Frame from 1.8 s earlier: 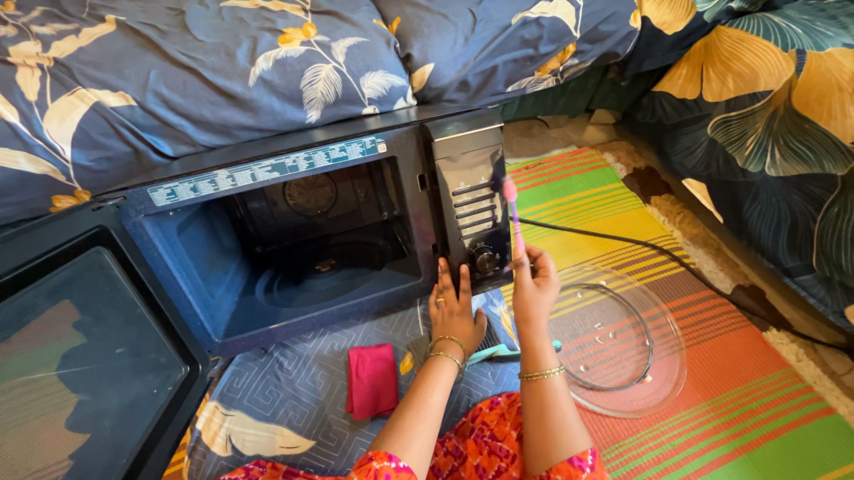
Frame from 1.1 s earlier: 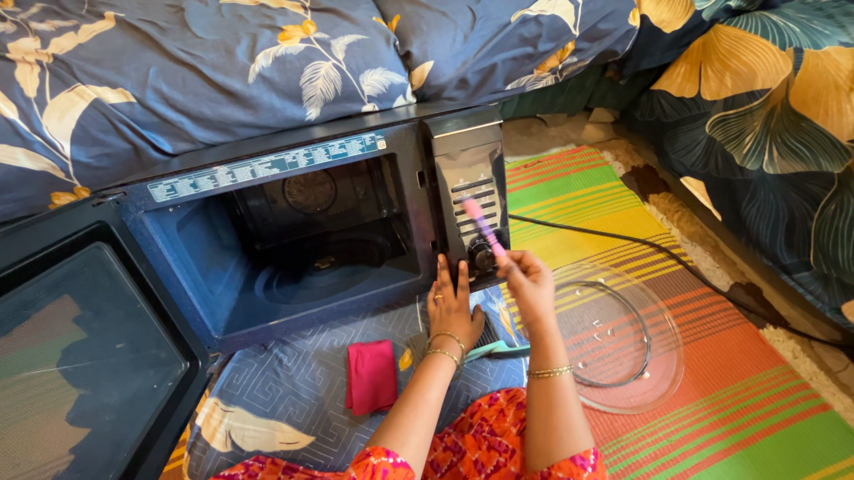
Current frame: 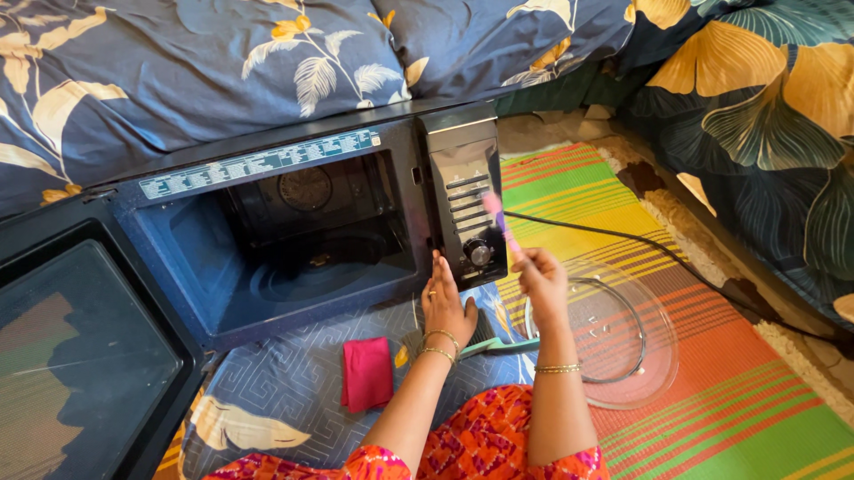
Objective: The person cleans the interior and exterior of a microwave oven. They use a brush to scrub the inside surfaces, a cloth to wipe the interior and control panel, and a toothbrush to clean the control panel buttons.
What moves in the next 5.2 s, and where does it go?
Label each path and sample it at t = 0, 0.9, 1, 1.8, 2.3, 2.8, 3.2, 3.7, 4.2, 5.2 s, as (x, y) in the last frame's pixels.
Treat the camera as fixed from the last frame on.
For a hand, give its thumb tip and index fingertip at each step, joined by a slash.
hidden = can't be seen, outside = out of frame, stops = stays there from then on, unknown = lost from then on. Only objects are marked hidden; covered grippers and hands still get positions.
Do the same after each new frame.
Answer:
pink and purple toothbrush: (508, 236) (482, 258) (479, 261) (487, 265) (509, 257) (552, 248) (506, 308) (505, 306) (520, 299) (527, 297)
right hand: (522, 256)/(518, 256) (496, 278)/(494, 282) (494, 282)/(491, 284) (503, 281)/(503, 284) (521, 277)/(520, 280) (552, 273)/(551, 277) (518, 321)/(521, 322) (517, 319)/(524, 319) (529, 316)/(538, 315) (540, 315)/(544, 314)

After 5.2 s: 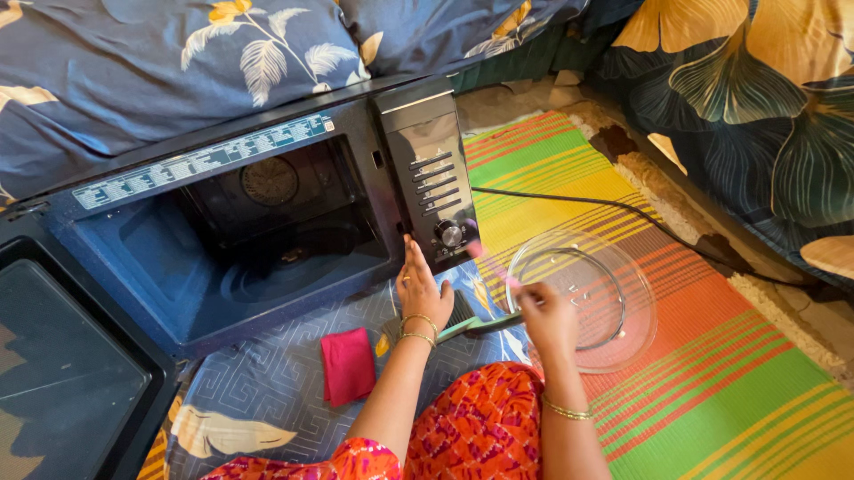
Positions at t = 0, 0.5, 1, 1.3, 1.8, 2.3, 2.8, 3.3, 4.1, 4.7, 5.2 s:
pink and purple toothbrush: (503, 275) (470, 190) (431, 205) (440, 203) (458, 200) (469, 196) (464, 198) (454, 201) (447, 210) (477, 205) (446, 229)
left hand: (446, 282)/(409, 240) (445, 282)/(409, 240) (425, 240)/(399, 203) (424, 242)/(397, 208) stops
right hand: (517, 291)/(522, 290) (474, 221)/(473, 209) (436, 239)/(440, 209) (443, 239)/(449, 208) (455, 232)/(462, 207) (464, 227)/(472, 204) (464, 229)/(466, 208) (457, 228)/(455, 209) (458, 239)/(453, 221) (479, 235)/(479, 214) (460, 248)/(454, 234)

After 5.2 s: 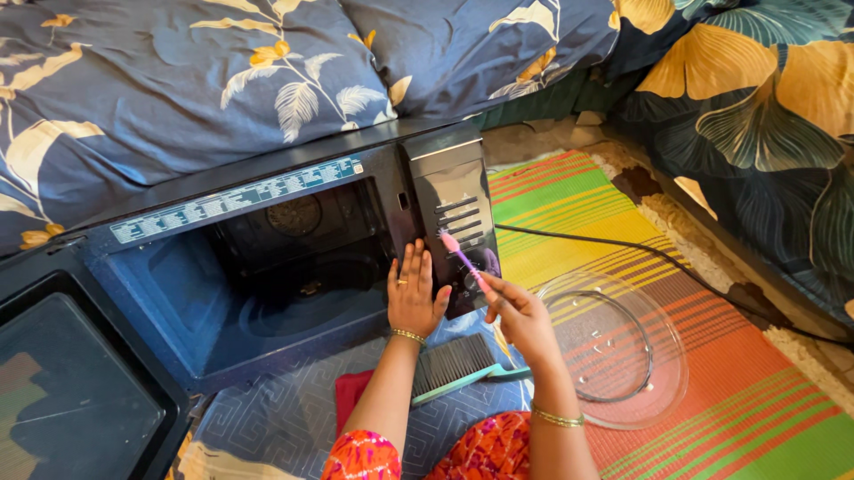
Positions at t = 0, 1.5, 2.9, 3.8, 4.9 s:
pink and purple toothbrush: (475, 271) (479, 277) (486, 285) (523, 269) (505, 264)
right hand: (490, 291)/(483, 276) (501, 298)/(491, 284) (507, 302)/(496, 290) (537, 289)/(533, 279) (518, 283)/(522, 273)

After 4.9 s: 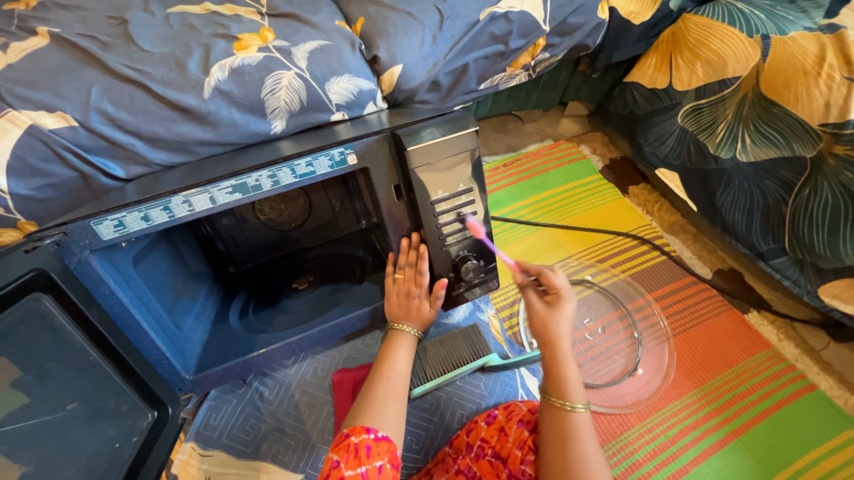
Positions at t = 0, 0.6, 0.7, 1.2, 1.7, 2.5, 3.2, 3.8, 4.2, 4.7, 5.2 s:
pink and purple toothbrush: (502, 256) (532, 240) (564, 240) (413, 350) (393, 397) (375, 393) (384, 400) (403, 390) (402, 406) stops
folded magenta cloth: (348, 388) (348, 388) (348, 388) (348, 388) (368, 386) (361, 371) (361, 374) (362, 386) (383, 387) (384, 398) (384, 398)
mint green hand brush: (462, 357) (462, 357) (462, 357) (462, 357) (462, 357) (462, 357) (458, 318) (410, 240) (402, 244) (383, 255) (417, 242)
right hand: (515, 275)/(519, 265) (531, 259)/(533, 252) (556, 260)/(557, 253) (429, 367)/(427, 352) (414, 420)/(407, 390) (451, 396)/(448, 378) (484, 354)/(490, 321) (410, 292)/(429, 261) (408, 298)/(423, 265) (397, 300)/(414, 263) (420, 290)/(439, 253)

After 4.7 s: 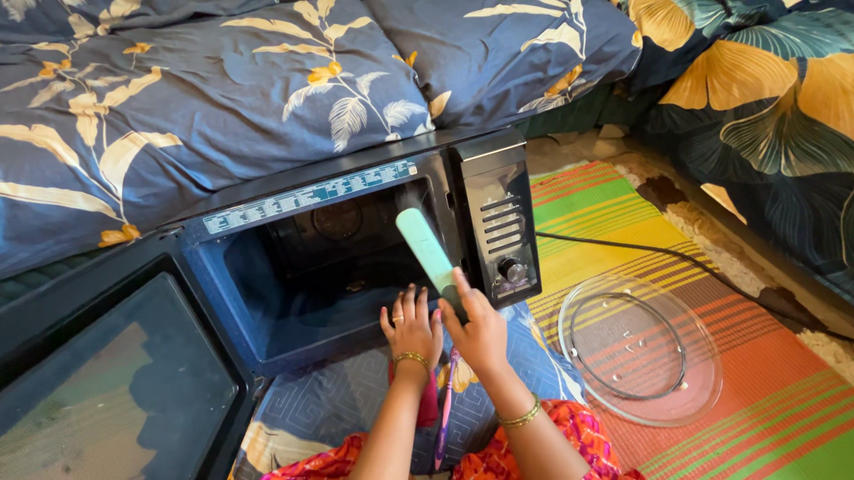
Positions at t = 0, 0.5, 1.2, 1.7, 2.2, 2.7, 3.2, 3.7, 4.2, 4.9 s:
mint green hand brush: (431, 257) (461, 247) (469, 301) (479, 305) (475, 308) (458, 232) (472, 252) (459, 252) (383, 243) (250, 261)
left hand: (437, 313)/(422, 287) (436, 310)/(420, 287) (435, 312)/(422, 290) (436, 312)/(422, 289) (436, 311)/(422, 289) (435, 313)/(421, 291) (435, 311)/(422, 290) (435, 313)/(422, 291) (438, 315)/(418, 293) (408, 316)/(395, 291)
right hand: (444, 298)/(460, 264) (464, 291)/(481, 257) (478, 346)/(492, 310) (490, 351)/(502, 318) (487, 351)/(497, 319) (463, 277)/(480, 244) (482, 298)/(496, 268) (469, 298)/(482, 268) (407, 289)/(416, 252) (277, 304)/(283, 259)

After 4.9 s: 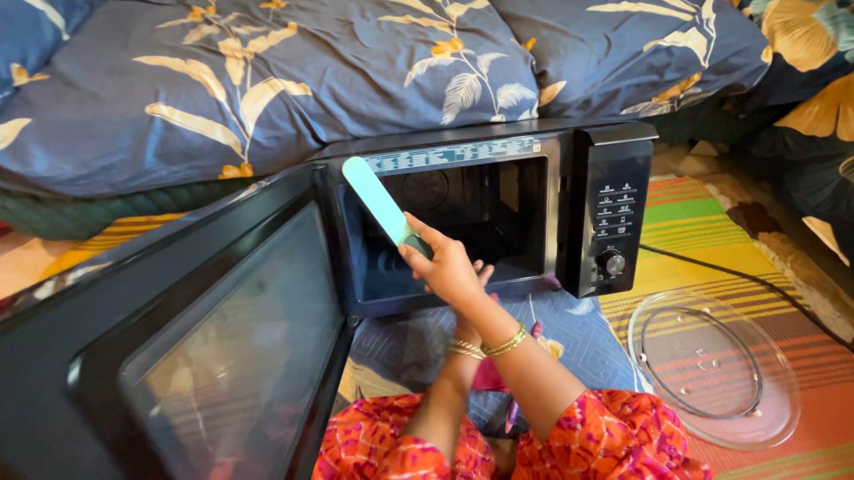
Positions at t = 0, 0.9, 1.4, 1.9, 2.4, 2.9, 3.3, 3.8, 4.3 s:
mint green hand brush: (382, 208) (484, 195) (399, 207) (475, 238) (402, 237) (458, 193) (462, 219) (476, 211) (493, 221)
left hand: (492, 291)/(486, 265) (461, 326)/(403, 305) (454, 326)/(404, 303) (428, 304)/(387, 282) (433, 303)/(392, 285) (434, 306)/(398, 287) stops
right hand: (404, 249)/(412, 211) (466, 233)/(483, 216) (406, 242)/(408, 226) (482, 276)/(503, 250) (429, 259)/(423, 232) (469, 207)/(472, 196) (471, 221)/(466, 239) (480, 214)/(463, 233) (490, 221)/(480, 243)

